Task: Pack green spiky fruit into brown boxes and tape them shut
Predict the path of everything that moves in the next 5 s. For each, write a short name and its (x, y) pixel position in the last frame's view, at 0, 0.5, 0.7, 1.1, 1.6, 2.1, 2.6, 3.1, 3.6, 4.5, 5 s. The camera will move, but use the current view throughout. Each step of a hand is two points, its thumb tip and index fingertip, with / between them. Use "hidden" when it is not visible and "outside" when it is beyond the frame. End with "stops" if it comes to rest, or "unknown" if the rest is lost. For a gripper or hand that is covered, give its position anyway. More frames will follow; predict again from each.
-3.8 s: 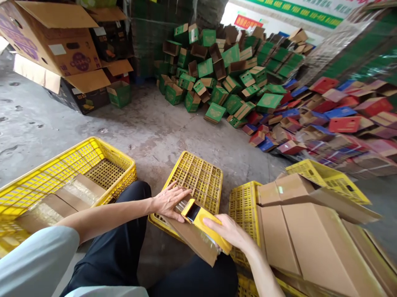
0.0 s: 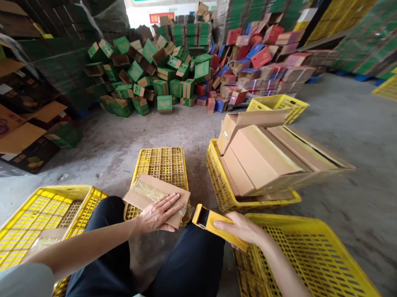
yellow tape dispenser: (218, 226) (217, 227) (217, 228) (220, 229) (230, 224) (232, 226) (227, 222) (218, 218) (210, 216) (212, 217) (210, 201)
left hand: (174, 233)/(182, 203) (176, 235)/(185, 199) (178, 240)/(195, 204) (177, 240)/(200, 206) (179, 238)/(199, 201) (186, 219)/(199, 191) (184, 218)/(200, 194) (185, 219)/(200, 201) (189, 222)/(190, 215) (193, 223)/(192, 213) (193, 217)/(190, 210)
right hand: (212, 221)/(223, 230) (212, 224)/(222, 230) (211, 224)/(221, 233) (215, 225)/(223, 232) (224, 220)/(242, 229) (226, 222)/(238, 230) (219, 219)/(231, 227) (205, 215)/(222, 224) (200, 213)/(211, 224) (197, 211)/(209, 219) (204, 196)/(213, 199)

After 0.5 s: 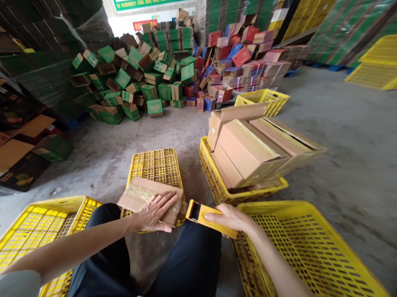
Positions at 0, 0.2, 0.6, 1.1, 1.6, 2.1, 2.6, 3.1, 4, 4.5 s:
yellow tape dispenser: (210, 219) (209, 219) (212, 220) (220, 213) (222, 215) (218, 213) (210, 210) (203, 210) (205, 210) (202, 195)
left hand: (172, 232)/(178, 196) (174, 236)/(188, 200) (173, 236)/(193, 201) (175, 234)/(192, 197) (181, 215)/(191, 187) (179, 215)/(192, 190) (180, 216)/(193, 196) (184, 218)/(184, 212) (187, 218)/(186, 209) (187, 213)/(185, 207)
right hand: (204, 216)/(215, 221) (203, 216)/(214, 224) (207, 217)/(216, 223) (214, 210)/(232, 216) (216, 212)/(229, 218) (211, 211)/(223, 217) (198, 209)/(214, 216) (193, 208)/(205, 217) (190, 206)/(202, 212) (196, 191)/(205, 194)

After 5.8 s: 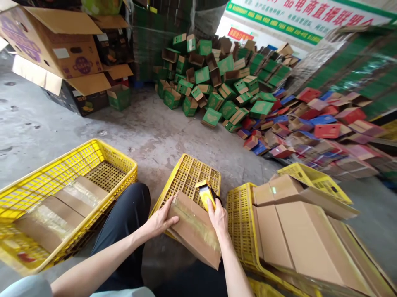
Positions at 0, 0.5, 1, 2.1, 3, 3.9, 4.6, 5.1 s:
yellow tape dispenser: (207, 196) (205, 205) (201, 219) (200, 220) (196, 220) (200, 232) (209, 238) (208, 237)
left hand: (178, 217)/(174, 195) (175, 183)/(183, 191) (183, 196)/(185, 199) (179, 192)/(180, 192) (179, 195)/(179, 188) (185, 200)/(183, 196) (190, 203)/(190, 198) (191, 214)/(191, 212)

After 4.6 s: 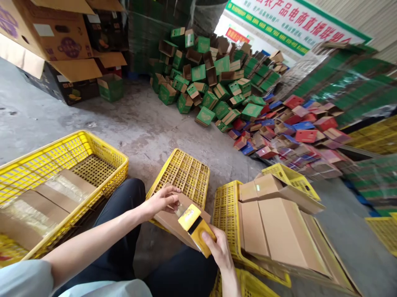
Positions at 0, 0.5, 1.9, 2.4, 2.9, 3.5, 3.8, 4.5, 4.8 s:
yellow tape dispenser: (197, 230) (196, 229) (186, 208) (183, 204) (183, 204) (184, 206) (184, 205) (183, 206) (189, 211)
left hand: (182, 198)/(181, 193) (182, 208)/(182, 206) (152, 179)/(150, 181) (152, 179)/(150, 183) (158, 189)/(158, 190) (156, 192)/(160, 183) (156, 206)/(157, 190) (168, 216)/(170, 186) (168, 218)/(170, 187)
right hand: (201, 230)/(199, 236) (199, 229)/(197, 233) (184, 201)/(191, 212) (181, 201)/(189, 208) (181, 201)/(189, 208) (181, 201)/(188, 210) (182, 201)/(189, 210) (180, 200)/(187, 210) (188, 206)/(195, 216)

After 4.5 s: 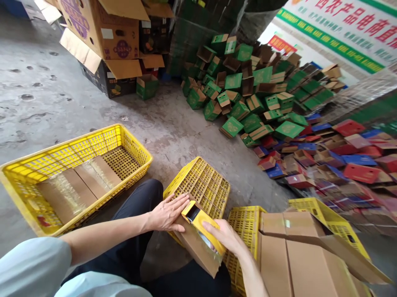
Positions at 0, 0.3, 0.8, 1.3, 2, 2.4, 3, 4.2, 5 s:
small brown cardboard box: (195, 238) (195, 237) (197, 239) (199, 237) (201, 240) (203, 242) (208, 244) (211, 251) (211, 249)
yellow tape dispenser: (204, 228) (210, 236) (210, 238) (222, 252) (224, 258) (232, 273) (234, 279) outside outside
left hand: (185, 233)/(191, 201) (185, 235)/(191, 201) (186, 245)/(195, 210) (186, 246)/(195, 210) (194, 257)/(203, 219) (194, 263)/(204, 223) (197, 269)/(212, 235) (204, 289)/(224, 257) (204, 288)/(229, 266)
right hand: (203, 222)/(207, 234) (210, 231)/(215, 243) (209, 231)/(211, 243) (222, 247)/(226, 258) (224, 253)/(228, 263) (229, 266)/(234, 277) (235, 273)/(235, 287) outside outside

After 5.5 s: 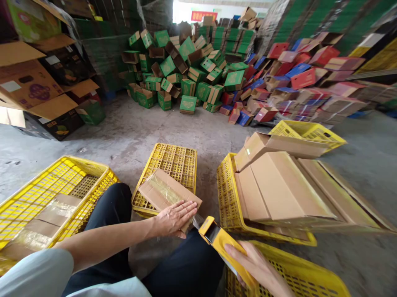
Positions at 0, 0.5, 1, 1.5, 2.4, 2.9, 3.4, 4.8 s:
small brown cardboard box: (170, 201) (170, 201) (170, 200) (175, 204) (139, 189) (139, 190) (137, 192) (152, 195)
yellow tape dispenser: (228, 252) (216, 240) (211, 238) (185, 207) (165, 186) (171, 189) (176, 194) (189, 204)
right hand: (223, 241)/(225, 250) (208, 228)/(219, 241) (202, 222)/(214, 236) (175, 196)/(195, 208) (156, 178)/(176, 191) (164, 184)/(181, 194) (169, 186)/(184, 196) (178, 198)/(196, 208)

